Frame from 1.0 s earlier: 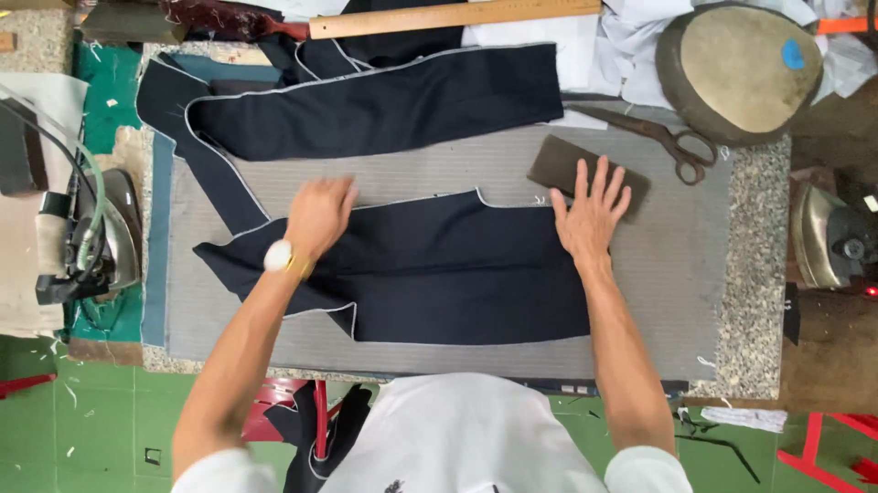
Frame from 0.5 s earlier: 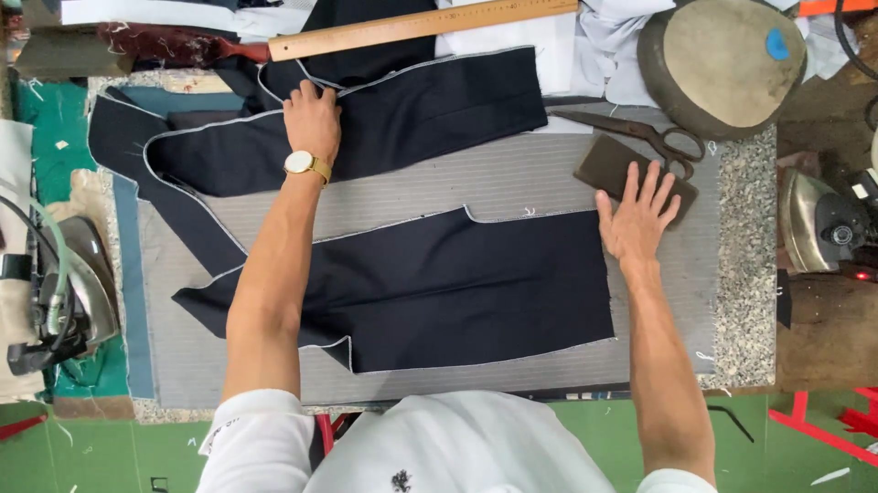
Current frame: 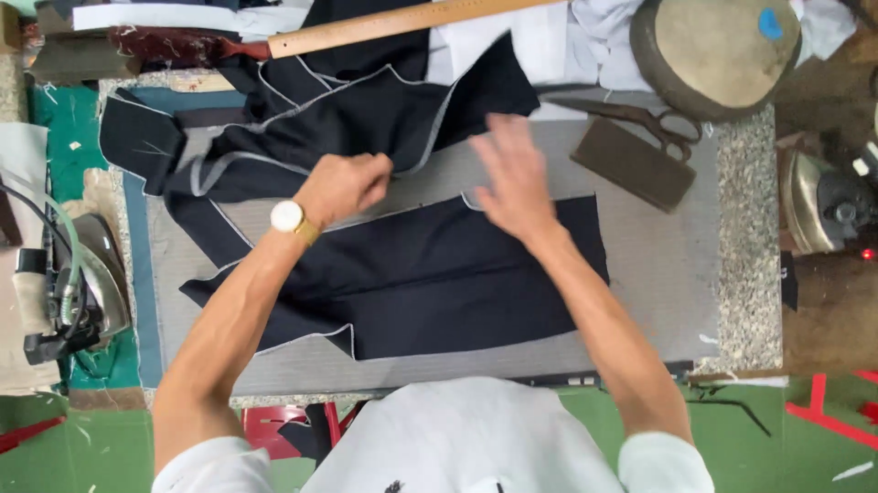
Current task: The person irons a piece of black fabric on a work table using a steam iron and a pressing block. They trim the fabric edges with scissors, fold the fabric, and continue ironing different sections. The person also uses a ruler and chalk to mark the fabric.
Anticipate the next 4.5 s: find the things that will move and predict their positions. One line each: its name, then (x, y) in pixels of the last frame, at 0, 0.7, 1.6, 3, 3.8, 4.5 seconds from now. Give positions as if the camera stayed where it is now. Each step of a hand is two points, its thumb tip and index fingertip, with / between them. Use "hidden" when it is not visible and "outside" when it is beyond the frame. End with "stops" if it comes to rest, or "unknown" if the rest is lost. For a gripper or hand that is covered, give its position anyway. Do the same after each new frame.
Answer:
black fabric panel with white edging: (359, 126) (445, 208) (442, 263) (433, 271) (427, 275) (434, 280)
left hand: (381, 182)/(377, 180) (355, 266)/(358, 256) (430, 344)/(441, 340) (434, 371)/(446, 358) (505, 365)/(503, 355) (420, 140)/(413, 125)

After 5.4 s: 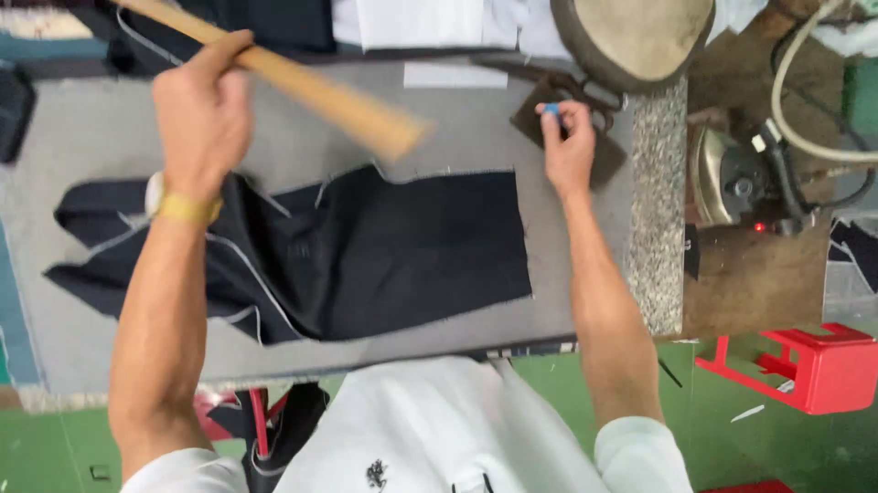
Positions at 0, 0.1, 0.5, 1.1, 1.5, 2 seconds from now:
long wooden ruler: (268, 64) (262, 183) (406, 262) (483, 257) (494, 250) (503, 256)
blue tailor's chalk: (551, 110) (572, 144) (590, 280) (612, 338) (586, 325) (562, 308)
left hand: (235, 80)/(254, 43) (231, 161)/(254, 127) (411, 285)/(400, 266) (494, 289)/(486, 281) (504, 279)/(495, 271) (510, 278)/(503, 271)
right hand: (550, 117)/(553, 117) (566, 141)/(565, 142) (586, 268)/(582, 257) (604, 324)/(597, 309) (575, 308)/(570, 298) (553, 296)/(550, 281)

